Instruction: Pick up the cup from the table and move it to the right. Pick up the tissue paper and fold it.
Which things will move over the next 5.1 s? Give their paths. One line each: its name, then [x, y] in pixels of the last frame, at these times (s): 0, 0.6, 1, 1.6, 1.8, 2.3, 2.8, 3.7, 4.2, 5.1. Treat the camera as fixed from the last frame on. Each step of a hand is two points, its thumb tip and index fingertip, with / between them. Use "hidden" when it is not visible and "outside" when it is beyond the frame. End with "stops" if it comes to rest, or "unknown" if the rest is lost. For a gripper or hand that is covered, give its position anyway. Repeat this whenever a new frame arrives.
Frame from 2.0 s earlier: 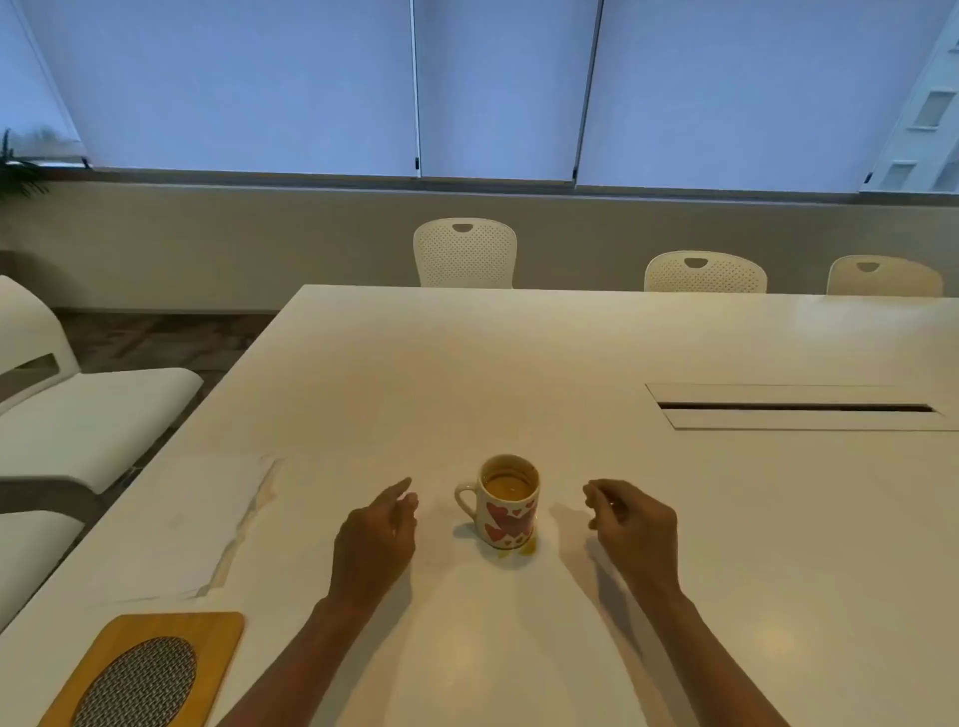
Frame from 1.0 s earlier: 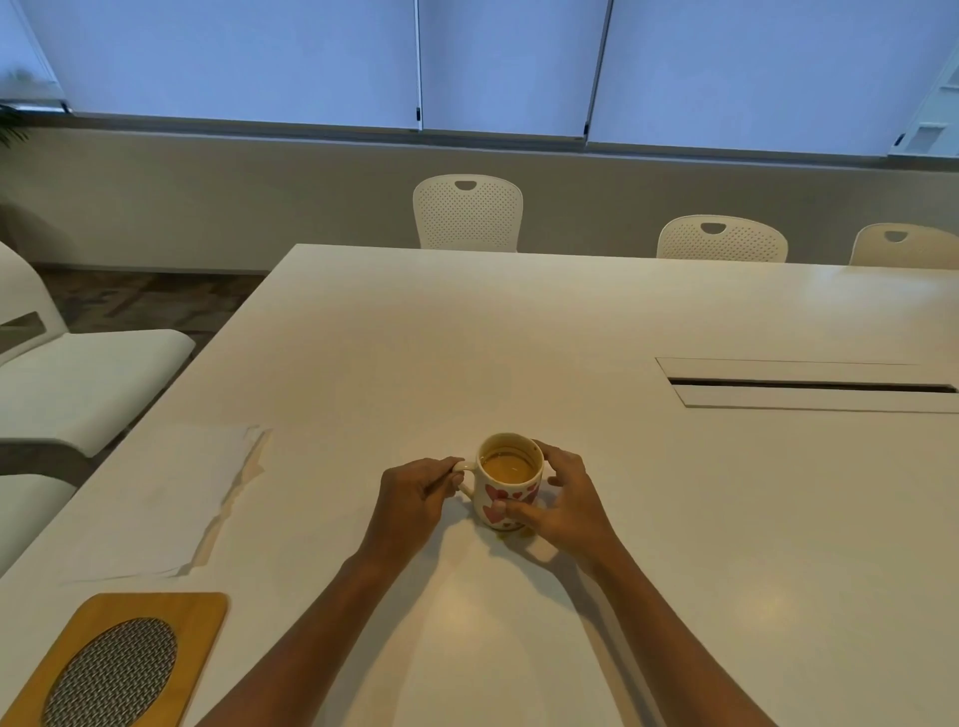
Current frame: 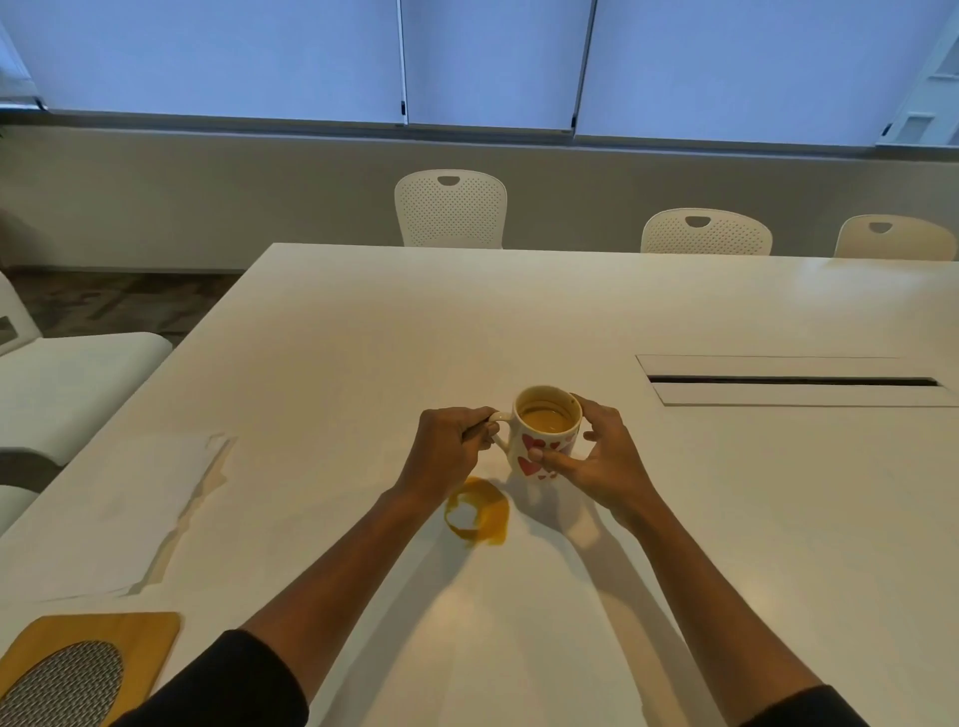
white mug with red hearts: [544, 432] [588, 433] stops
white tissue paper: [114, 514] [114, 514] [114, 514] [114, 514] [114, 514] [114, 514] [114, 514] [114, 514] [178, 486] [166, 504]
left hand: [490, 424]/[495, 409] [543, 424]/[545, 415] [542, 429]/[543, 422] [552, 447]/[527, 404] [539, 429]/[499, 377] [461, 378]/[427, 319] [339, 376]/[313, 327] [222, 498]/[221, 478] [209, 489]/[169, 464] [149, 446]/[157, 458]
right hand: [525, 450]/[556, 391] [578, 448]/[602, 400] [576, 454]/[600, 406] [575, 452]/[609, 403] [605, 412]/[625, 376] [541, 362]/[569, 310] [427, 373]/[454, 323] [301, 513]/[331, 465] [309, 525]/[333, 485] [313, 524]/[333, 484]

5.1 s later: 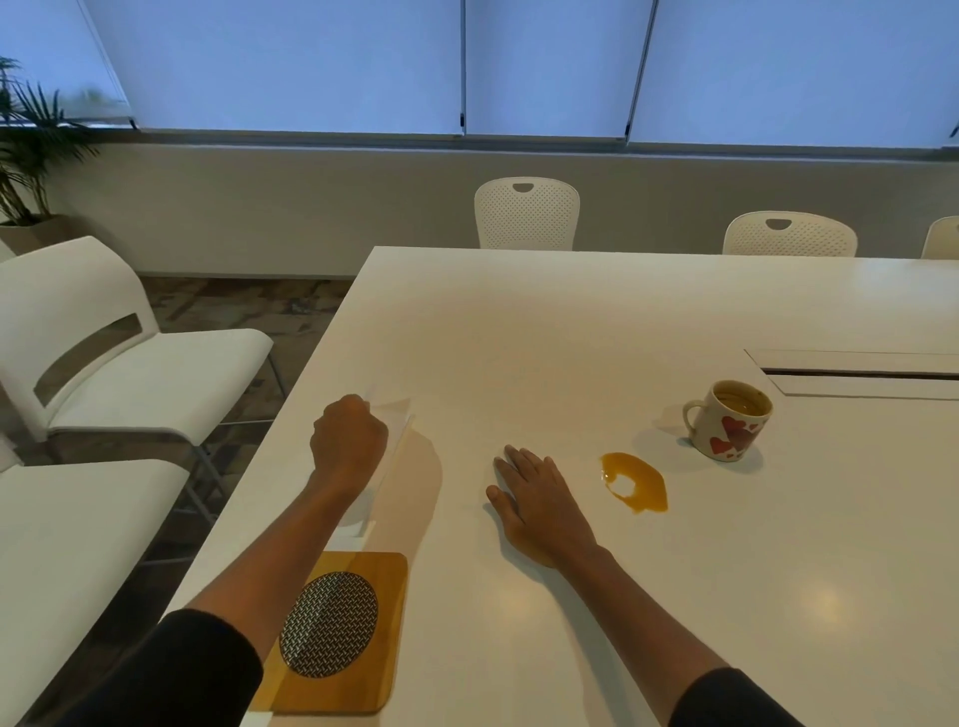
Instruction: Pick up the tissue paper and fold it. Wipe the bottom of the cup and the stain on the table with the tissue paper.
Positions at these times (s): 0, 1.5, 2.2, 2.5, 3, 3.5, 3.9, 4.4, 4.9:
white tissue paper: [370, 465] [565, 469] [636, 471] [648, 466] [646, 488] [671, 513] [745, 481] [857, 485] [869, 491]
left hand: [364, 413]/[367, 424] [511, 425]/[514, 423] [589, 465]/[576, 437] [587, 452]/[600, 436] [562, 464]/[596, 451] [633, 498]/[605, 458] [701, 475]/[665, 447] [792, 430]/[713, 372] [792, 425]/[730, 386]
right hand: [497, 487]/[500, 455] [593, 465]/[589, 454] [671, 469]/[669, 452] [678, 468]/[674, 454] [687, 461]/[662, 469] [693, 499]/[692, 463] [752, 490]/[754, 462] [887, 492]/[881, 475] [909, 496]/[896, 488]

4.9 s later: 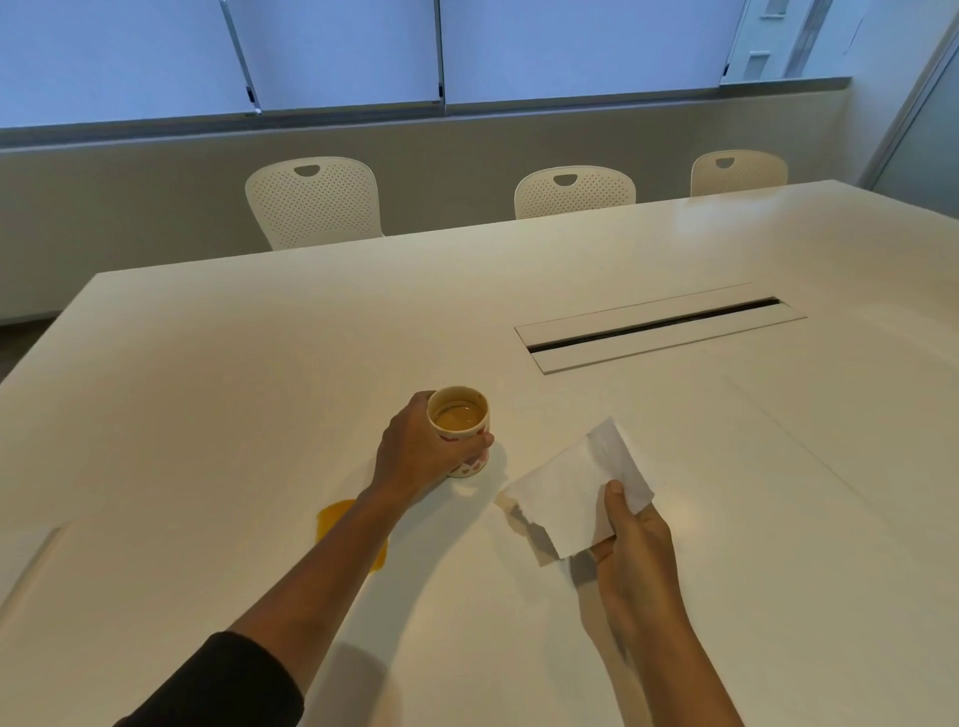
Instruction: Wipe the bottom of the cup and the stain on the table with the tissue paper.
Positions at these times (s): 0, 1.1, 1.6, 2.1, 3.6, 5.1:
white mug with red hearts: [460, 432] [491, 376] [480, 361] [469, 372] [441, 377] [450, 360]
white tissue paper: [577, 489] [522, 427] [488, 437] [470, 443] [494, 419] [460, 431]
left hand: [494, 435]/[448, 395] [524, 365]/[485, 330] [503, 344]/[466, 310] [499, 363]/[452, 318] [469, 373]/[423, 327] [471, 354]/[433, 309]
right hand: [613, 484]/[613, 471] [546, 400]/[535, 378] [499, 405]/[486, 384] [475, 424]/[466, 409] [518, 413]/[517, 388] [439, 431]/[432, 396]

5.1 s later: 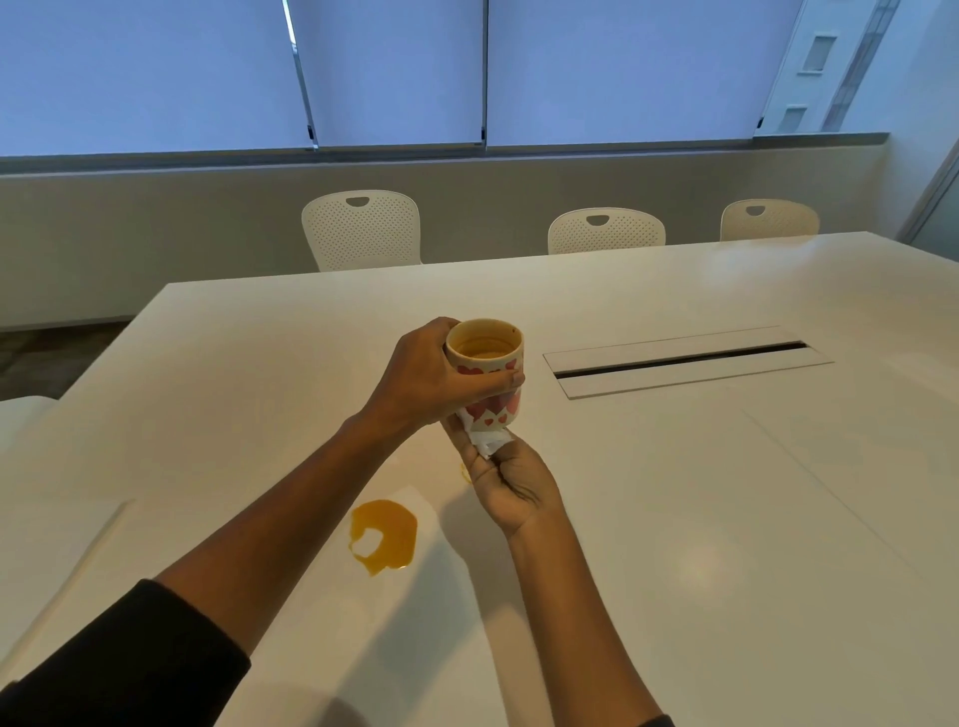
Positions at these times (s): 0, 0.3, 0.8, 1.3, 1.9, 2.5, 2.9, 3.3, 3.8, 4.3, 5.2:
white mug with red hearts: [485, 375] [486, 382] [477, 391] [457, 399] [439, 403] [447, 402] [451, 396] [459, 390] [461, 389] [454, 391] [466, 395]
white tissue paper: [490, 441] [499, 447] [536, 433] [555, 409] [484, 447] [485, 483] [515, 564] [561, 487] [563, 453] [524, 412] [541, 575]
left hand: [507, 368]/[475, 327] [508, 379]/[476, 333] [504, 392]/[470, 345] [484, 395]/[447, 349] [469, 402]/[427, 360] [472, 401]/[432, 357] [478, 395]/[439, 351] [483, 386]/[445, 342] [485, 388]/[447, 345] [480, 387]/[441, 346] [493, 394]/[454, 350]
right hand: [471, 438]/[466, 407] [503, 446]/[492, 431] [527, 441]/[533, 462] [566, 423]/[557, 396] [493, 457]/[467, 423] [520, 482]/[476, 466] [529, 535]/[490, 535] [560, 484]/[552, 471] [574, 458]/[568, 445] [522, 426]/[524, 413] [563, 567]/[529, 571]

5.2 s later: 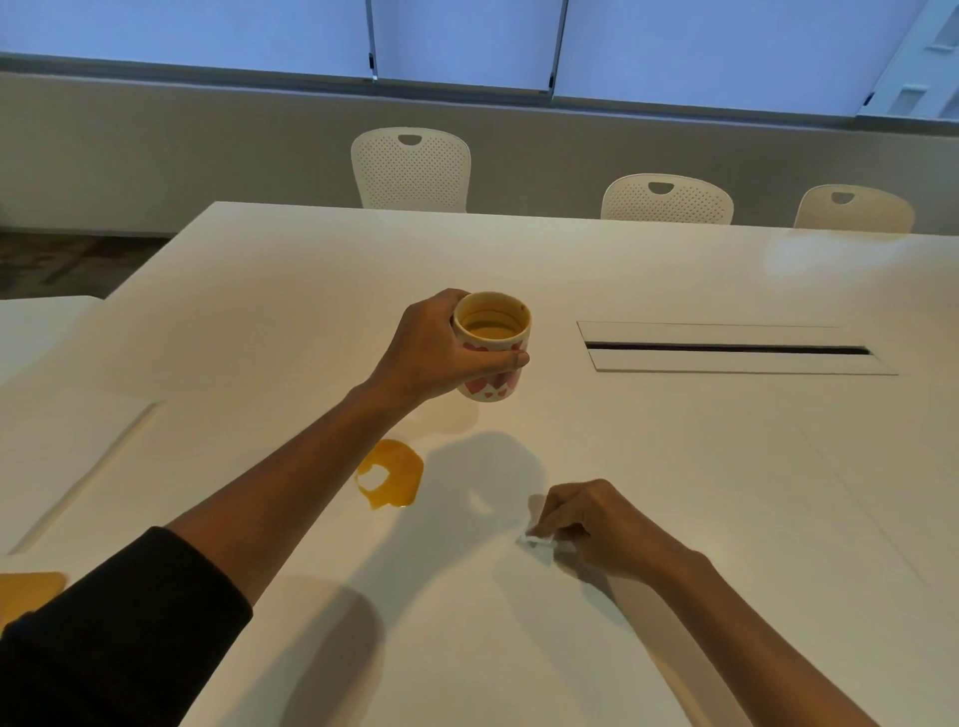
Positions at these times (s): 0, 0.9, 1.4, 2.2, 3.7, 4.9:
white mug with red hearts: [490, 346] [455, 339] [465, 337] [501, 338] [511, 332] [527, 399]
white tissue paper: [539, 538] [491, 407] [522, 475] [548, 392] [521, 400] [620, 462]
left hand: [517, 348]/[484, 298] [481, 338]/[447, 292] [493, 338]/[458, 293] [530, 336]/[494, 289] [539, 325]/[502, 283] [555, 405]/[520, 365]
right hand: [563, 534]/[528, 532] [493, 407]/[488, 400] [547, 464]/[513, 468] [550, 385]/[553, 368] [515, 411]/[513, 388] [624, 465]/[626, 441]

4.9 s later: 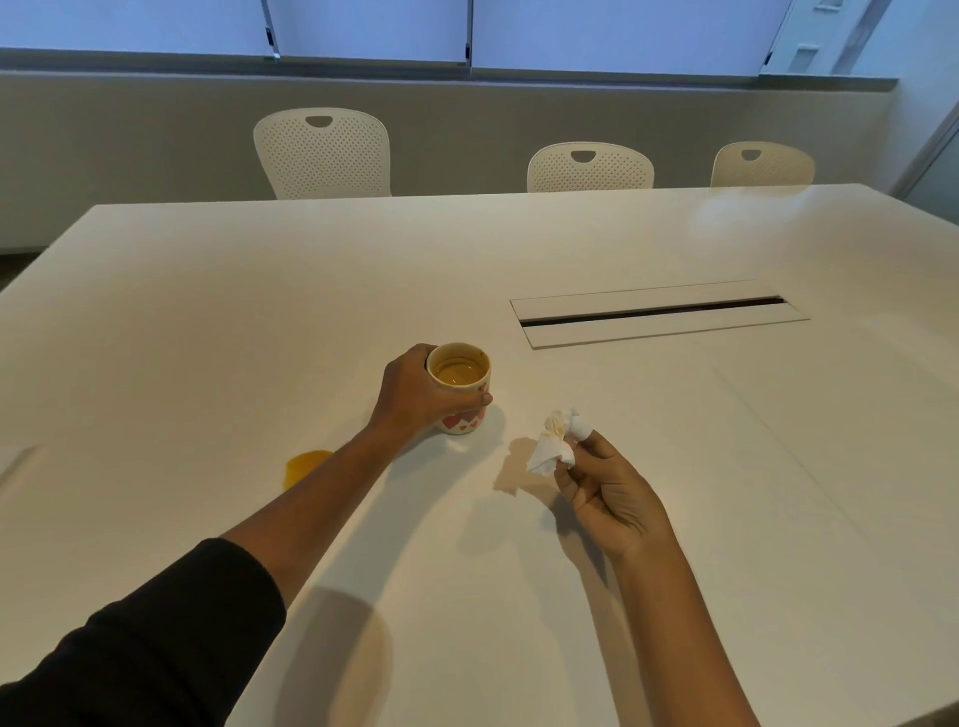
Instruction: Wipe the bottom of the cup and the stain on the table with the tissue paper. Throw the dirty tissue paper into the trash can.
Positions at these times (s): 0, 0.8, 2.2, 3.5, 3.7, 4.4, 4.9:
white tissue paper: [557, 441] [441, 456] [323, 475] [304, 483] [320, 488] stops
left hand: [487, 391]/[449, 353] [292, 358]/[244, 324] outside/[23, 708] outside/[4, 726] outside/[9, 723] outside outside
right hand: [561, 444]/[561, 419] [441, 455]/[443, 434] [333, 480]/[311, 472] [328, 479]/[305, 489] [345, 485]/[321, 494] [308, 488]/[318, 483] [322, 489]/[325, 501]

